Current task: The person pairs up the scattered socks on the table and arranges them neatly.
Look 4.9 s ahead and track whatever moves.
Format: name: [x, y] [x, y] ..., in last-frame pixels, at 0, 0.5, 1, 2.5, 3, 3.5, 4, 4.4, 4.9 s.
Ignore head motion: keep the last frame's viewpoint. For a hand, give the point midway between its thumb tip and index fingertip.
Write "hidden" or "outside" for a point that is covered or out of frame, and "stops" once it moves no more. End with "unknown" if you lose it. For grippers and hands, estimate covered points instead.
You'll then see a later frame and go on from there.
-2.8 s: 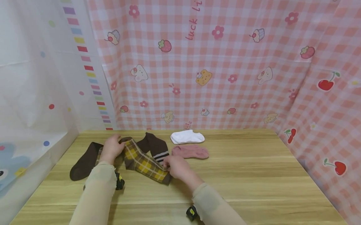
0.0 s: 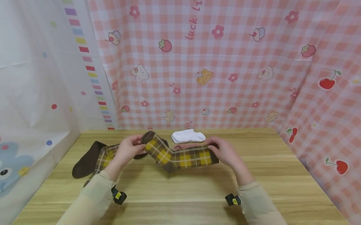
yellow and brown plaid sock: [177, 159] [190, 169] [193, 174] stops
left hand: [146, 140] [158, 152] [161, 161] [162, 161] [162, 163] [159, 159] [155, 155] [152, 153] [144, 149]
right hand: [205, 144] [216, 148] [217, 153] [217, 152] [217, 154] [218, 154] [218, 151] [208, 148] [200, 145]

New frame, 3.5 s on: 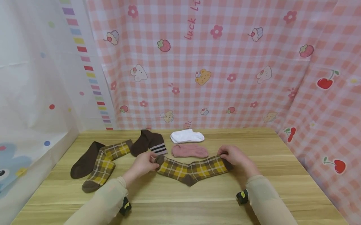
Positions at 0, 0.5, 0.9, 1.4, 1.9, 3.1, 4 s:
yellow and brown plaid sock: [105, 157] [105, 157] [105, 157] [105, 157] [105, 157] [108, 151] [106, 154]
left hand: [158, 159] [154, 155] [150, 153] [143, 149] [135, 148] [116, 161] [104, 147]
right hand: [217, 154] [216, 150] [207, 147] [199, 145] [192, 146] [176, 151] [172, 154]

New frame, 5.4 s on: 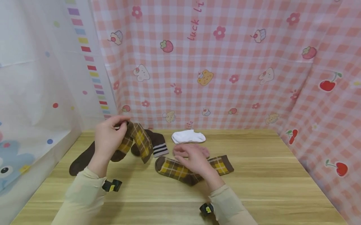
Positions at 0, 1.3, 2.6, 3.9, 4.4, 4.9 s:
yellow and brown plaid sock: [131, 131] [137, 153] [139, 167] stops
left hand: [129, 119] [134, 145] [134, 164] [119, 174] [117, 178] [116, 177]
right hand: [174, 151] [172, 149] [163, 152] [162, 156] stops

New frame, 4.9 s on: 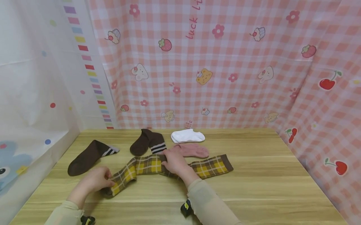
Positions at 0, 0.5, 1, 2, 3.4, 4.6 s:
yellow and brown plaid sock: [137, 167] [134, 165] [133, 165] [143, 157] [171, 155] [191, 169]
left hand: [115, 177] [107, 172] [101, 165] [110, 153] [138, 145] [162, 155]
right hand: [162, 156] [162, 154] [168, 148] [180, 141] [207, 134] [221, 145]

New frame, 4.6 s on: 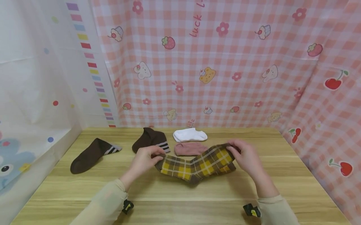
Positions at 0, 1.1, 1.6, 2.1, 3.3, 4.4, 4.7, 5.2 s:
left hand: [164, 154] [163, 152] [162, 153] [162, 153] [185, 180] [178, 181] [177, 178] [170, 169]
right hand: [224, 144] [221, 145] [223, 149] [224, 152] [211, 169] [207, 169] [205, 164] [195, 158]

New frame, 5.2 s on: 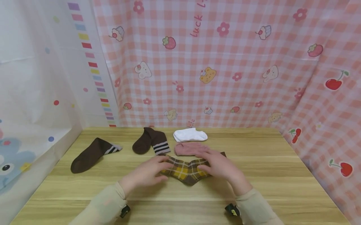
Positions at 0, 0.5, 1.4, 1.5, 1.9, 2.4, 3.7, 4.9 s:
left hand: [170, 169] [159, 161] [140, 147] [138, 146] [135, 144] [133, 142] [135, 144] [136, 148]
right hand: [195, 158] [183, 151] [174, 143] [173, 143] [171, 142] [169, 140] [163, 141] [165, 146]

